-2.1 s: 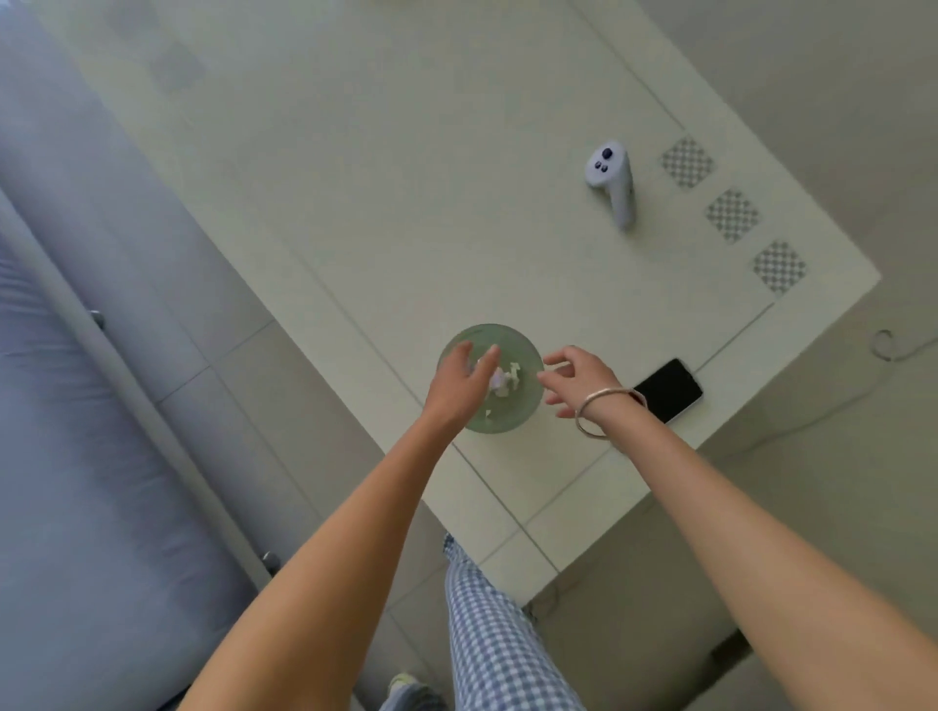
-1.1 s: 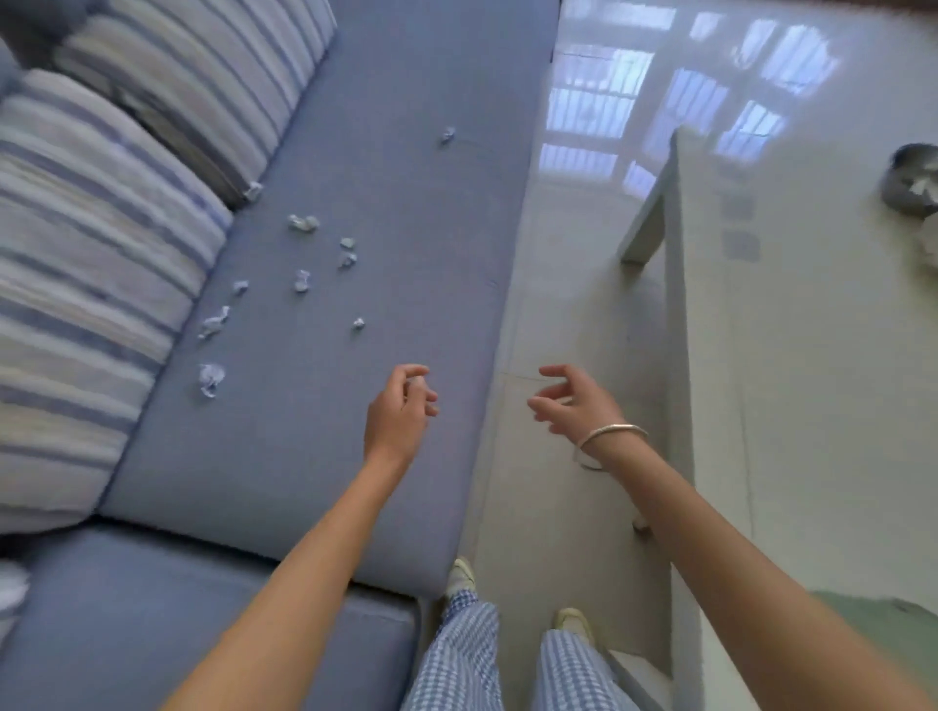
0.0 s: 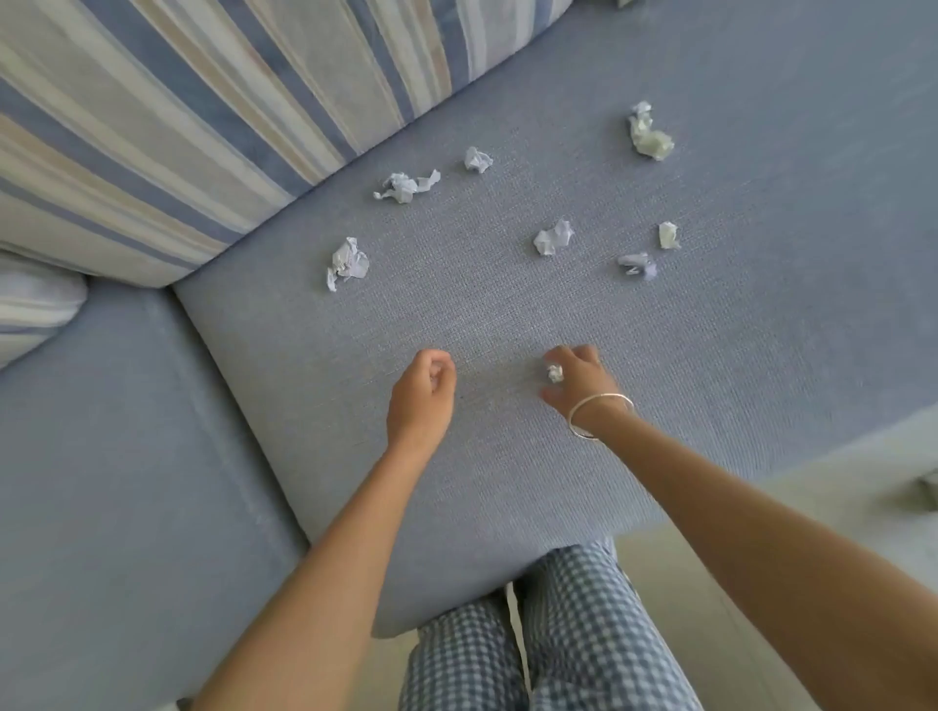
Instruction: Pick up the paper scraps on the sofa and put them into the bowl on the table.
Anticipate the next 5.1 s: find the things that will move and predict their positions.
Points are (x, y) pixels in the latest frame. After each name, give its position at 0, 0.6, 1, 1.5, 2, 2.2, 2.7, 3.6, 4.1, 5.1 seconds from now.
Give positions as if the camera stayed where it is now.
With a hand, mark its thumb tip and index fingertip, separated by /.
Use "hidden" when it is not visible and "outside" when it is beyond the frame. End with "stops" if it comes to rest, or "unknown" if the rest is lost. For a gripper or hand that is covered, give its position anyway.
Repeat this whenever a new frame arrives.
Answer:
small white paper scrap: (555, 374) (682, 273) hidden hidden hidden hidden hidden hidden hidden hidden
large crumpled white paper scrap: (347, 264) (347, 261) (527, 224) hidden hidden hidden hidden hidden hidden hidden
crumpled grayish paper scrap: (638, 265) (638, 265) (633, 280) (644, 237) (666, 117) hidden hidden hidden hidden hidden
crumpled white paper scrap: (553, 237) (553, 237) (553, 237) (569, 269) hidden hidden hidden hidden hidden hidden
long twisted white paper scrap: (406, 185) (406, 185) (406, 185) (406, 185) (388, 158) (407, 140) hidden hidden hidden hidden
long yellowish paper scrap: (648, 135) (648, 135) (648, 135) (648, 135) (635, 112) (614, 110) (622, 127) (662, 442) outside hidden
left hand: (446, 364)/(454, 363) (356, 264)/(342, 245) (528, 219)/(526, 212) (563, 279)/(571, 271) (389, 182)/(381, 153) (447, 147)/(421, 136) (494, 161)/(484, 153) (569, 382)/(555, 393) outside outside
right hand: (544, 383)/(546, 355) (668, 263)/(664, 255) (626, 275)/(632, 270) (630, 231)/(642, 225) (662, 114)/(665, 90) (599, 109)/(611, 78) (606, 111)/(606, 119) (649, 425)/(647, 451) outside outside

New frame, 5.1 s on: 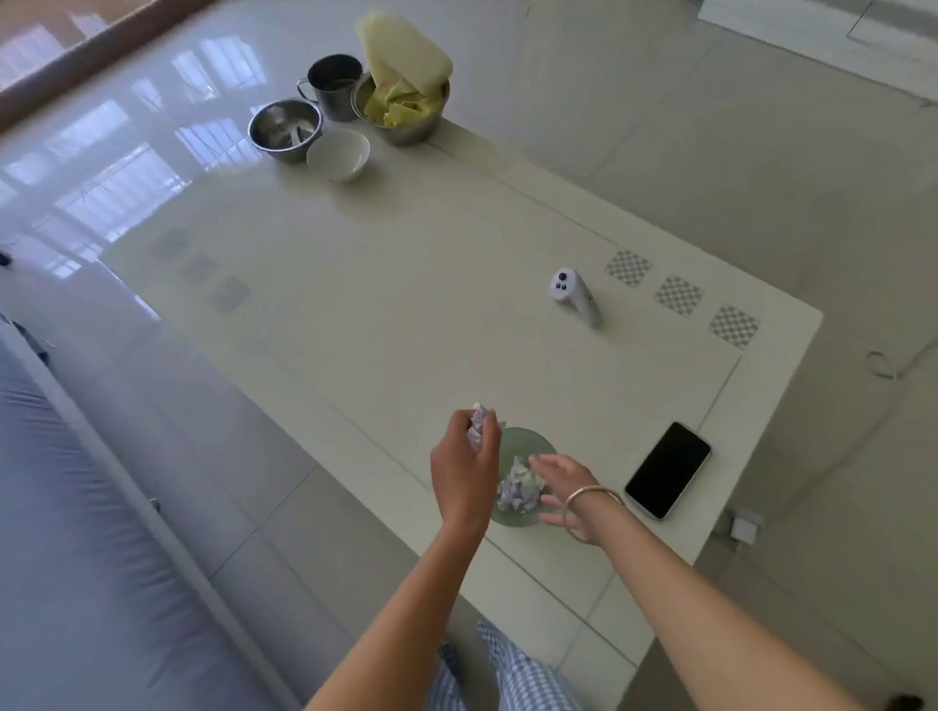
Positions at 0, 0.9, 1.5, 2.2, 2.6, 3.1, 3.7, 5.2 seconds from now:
crumpled white paper scrap: outside outside outside outside outside outside outside (350, 334)
crumpled white paper scrap: outside outside outside outside outside outside outside (250, 253)
left hand: (487, 409)/(492, 423) (300, 421)/(307, 418) outside outside outside outside outside (262, 236)/(287, 258)
right hand: (526, 458)/(532, 461) (403, 398)/(393, 403) outside outside outside outside outside (316, 330)/(318, 317)

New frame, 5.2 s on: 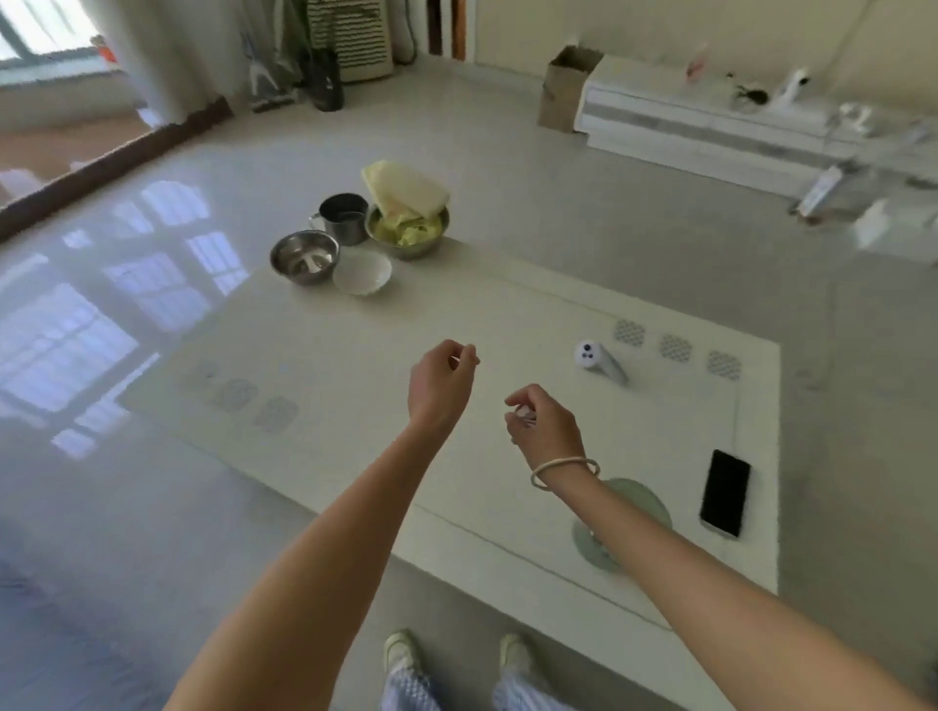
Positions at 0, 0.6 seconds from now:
crumpled white paper scrap: (525, 415) (678, 512)
left hand: (465, 344)/(475, 360) (676, 423)/(677, 441)
right hand: (512, 414)/(504, 404) (676, 507)/(671, 493)

